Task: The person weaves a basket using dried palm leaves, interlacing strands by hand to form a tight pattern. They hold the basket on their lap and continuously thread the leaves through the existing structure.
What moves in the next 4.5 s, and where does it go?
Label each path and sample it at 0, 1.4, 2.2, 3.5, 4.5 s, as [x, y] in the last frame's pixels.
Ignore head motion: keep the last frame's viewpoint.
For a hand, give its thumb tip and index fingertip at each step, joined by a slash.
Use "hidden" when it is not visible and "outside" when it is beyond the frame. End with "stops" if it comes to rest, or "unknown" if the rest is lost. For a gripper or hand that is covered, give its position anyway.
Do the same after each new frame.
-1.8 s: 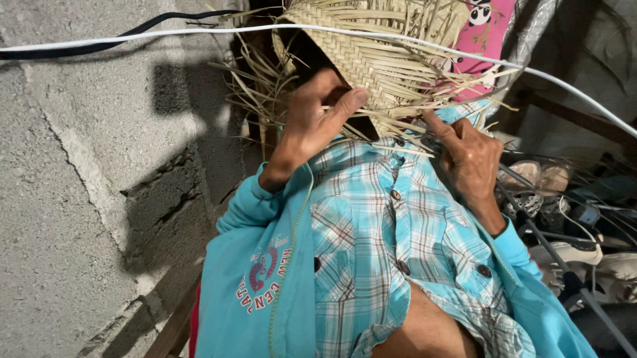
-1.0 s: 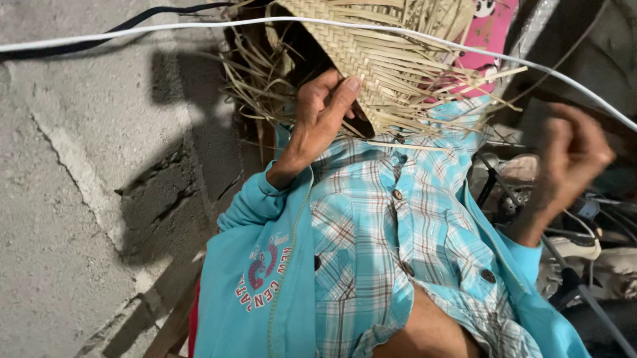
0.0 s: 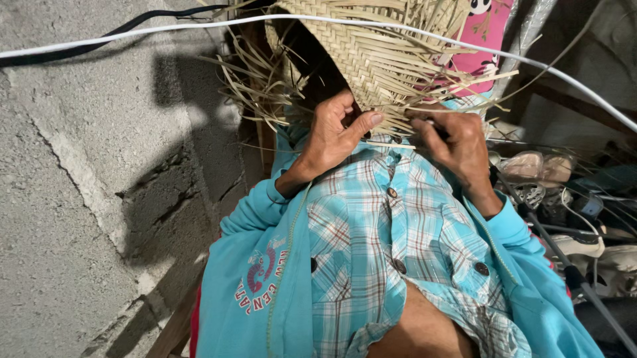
left hand: [380, 118]/[383, 101] [381, 113]/[382, 98] [362, 98]/[370, 112] [371, 103]/[375, 111] [372, 102]/[380, 108]
right hand: [420, 122]/[417, 113] [467, 114]/[471, 110] [410, 131]/[398, 110] [416, 135]/[402, 113] [398, 115]/[399, 112]

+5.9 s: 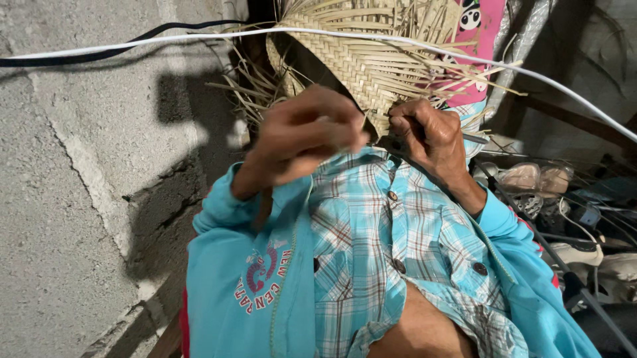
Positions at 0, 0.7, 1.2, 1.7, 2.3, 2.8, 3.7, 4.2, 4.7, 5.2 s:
left hand: [350, 147]/[359, 140] [367, 118]/[362, 113] [248, 224]/[275, 215] [365, 114]/[358, 112] [366, 114]/[363, 109] [368, 112]/[364, 113] [375, 110]/[365, 105] [324, 86]/[322, 80] [378, 136]/[374, 107] [383, 127]/[386, 116]
right hand: [395, 118]/[400, 116] [396, 118]/[397, 113] [395, 112]/[399, 111] [395, 116]/[394, 111] [395, 110]/[397, 109] [394, 113]/[396, 112] [397, 117]/[392, 108] [418, 134]/[392, 106] [431, 137]/[408, 115] [430, 118]/[424, 107]

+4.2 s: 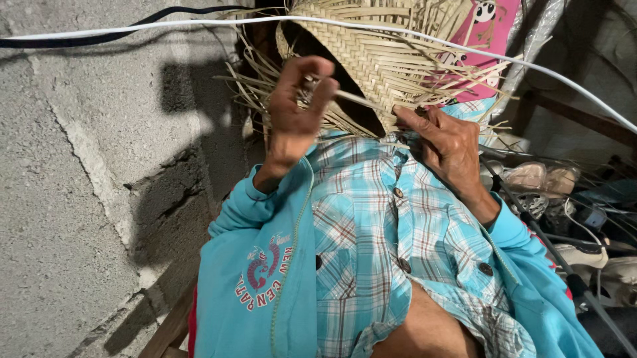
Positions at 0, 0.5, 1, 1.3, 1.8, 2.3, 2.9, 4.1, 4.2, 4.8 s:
woven palm leaf basket: [376, 50] [374, 53] [372, 52] [371, 51] [370, 51] [372, 48] [372, 46] [368, 38] [365, 42] [378, 63]
left hand: [330, 83]/[328, 77] [384, 135]/[380, 106] [388, 126]/[391, 114] [387, 124]/[389, 113] [377, 117]/[375, 114] [382, 117]/[384, 108] [382, 118]/[382, 104] [375, 111]/[369, 98] [391, 120]/[375, 97] [393, 117]/[395, 105]
right hand: [423, 134]/[398, 105] [436, 137]/[414, 114] [436, 118]/[430, 107] [409, 117]/[413, 111] [438, 113]/[436, 115] [401, 119]/[403, 113] [400, 118]/[401, 115] [520, 141]/[516, 143] [556, 146]/[553, 148] [601, 178]/[586, 168]

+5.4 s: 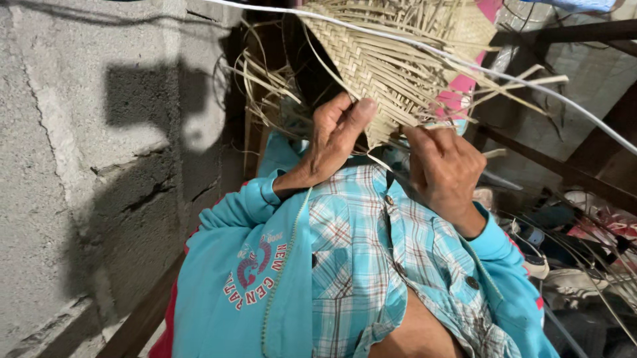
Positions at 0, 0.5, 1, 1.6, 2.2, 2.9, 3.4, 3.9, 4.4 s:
thin metal weaving pick: [493, 178] [499, 167] [490, 160] hidden hidden hidden [467, 137] hidden hidden
left hand: [370, 105]/[378, 110] [374, 113]/[379, 112] [376, 108]/[380, 104] [374, 104]/[381, 109] [384, 115]/[385, 106] [386, 107]/[387, 95] [379, 102]/[379, 98] [354, 162]/[367, 135] [377, 97]/[373, 91]
right hand: [414, 141]/[410, 130] [420, 138]/[412, 119] [411, 131]/[404, 112] [412, 125]/[405, 113] [409, 115]/[405, 111] [403, 114]/[407, 107] [403, 111]/[407, 109] [402, 109]/[406, 110] [399, 107]/[404, 109]

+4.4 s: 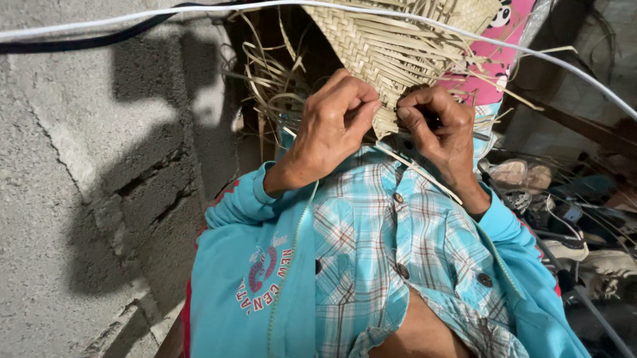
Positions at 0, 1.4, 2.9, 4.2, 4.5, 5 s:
left hand: [377, 105]/[372, 99] [374, 109]/[372, 103] [393, 109]/[381, 99] [373, 92]/[364, 117] [390, 111]/[387, 110] [395, 125]/[395, 105]
right hand: [404, 109]/[410, 110] [405, 109]/[412, 109] [405, 108]/[411, 107] [509, 149]/[501, 122] [585, 136]/[587, 124] [428, 134]/[421, 116]

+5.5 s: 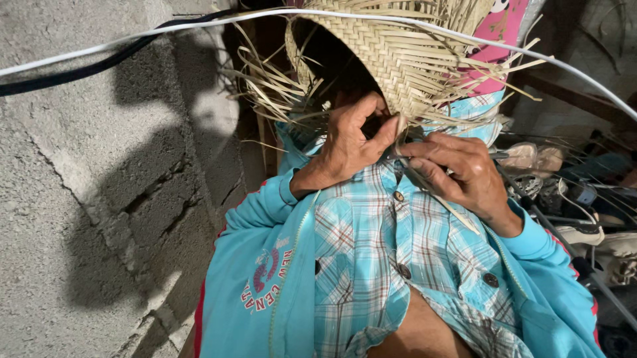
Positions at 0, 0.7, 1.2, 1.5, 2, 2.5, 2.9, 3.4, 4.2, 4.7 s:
woven palm leaf basket: [388, 48] [387, 47] [388, 47] [389, 45] [384, 48] [386, 46] [387, 46] [393, 60] [387, 65] [391, 59]
thin metal weaving pick: hidden [527, 161] [516, 164] [499, 151] [482, 139] [484, 136] [484, 141] [486, 155] [481, 161] [479, 156]
left hand: [399, 120]/[394, 109] [398, 112]/[384, 91] [396, 111]/[399, 106] [391, 109]/[390, 113] [384, 109]/[393, 107] [387, 114]/[398, 101] [389, 114]/[396, 108] [367, 121]/[371, 103] [377, 130]/[390, 127] [354, 209]/[358, 206]
right hand: [417, 165]/[408, 151] [435, 136]/[425, 118] [435, 137]/[424, 115] [425, 137]/[415, 115] [409, 117]/[415, 117] [413, 116]/[419, 117] [413, 115]/[419, 115] [413, 120]/[417, 118] [405, 124]/[408, 121] [405, 123]/[409, 119]

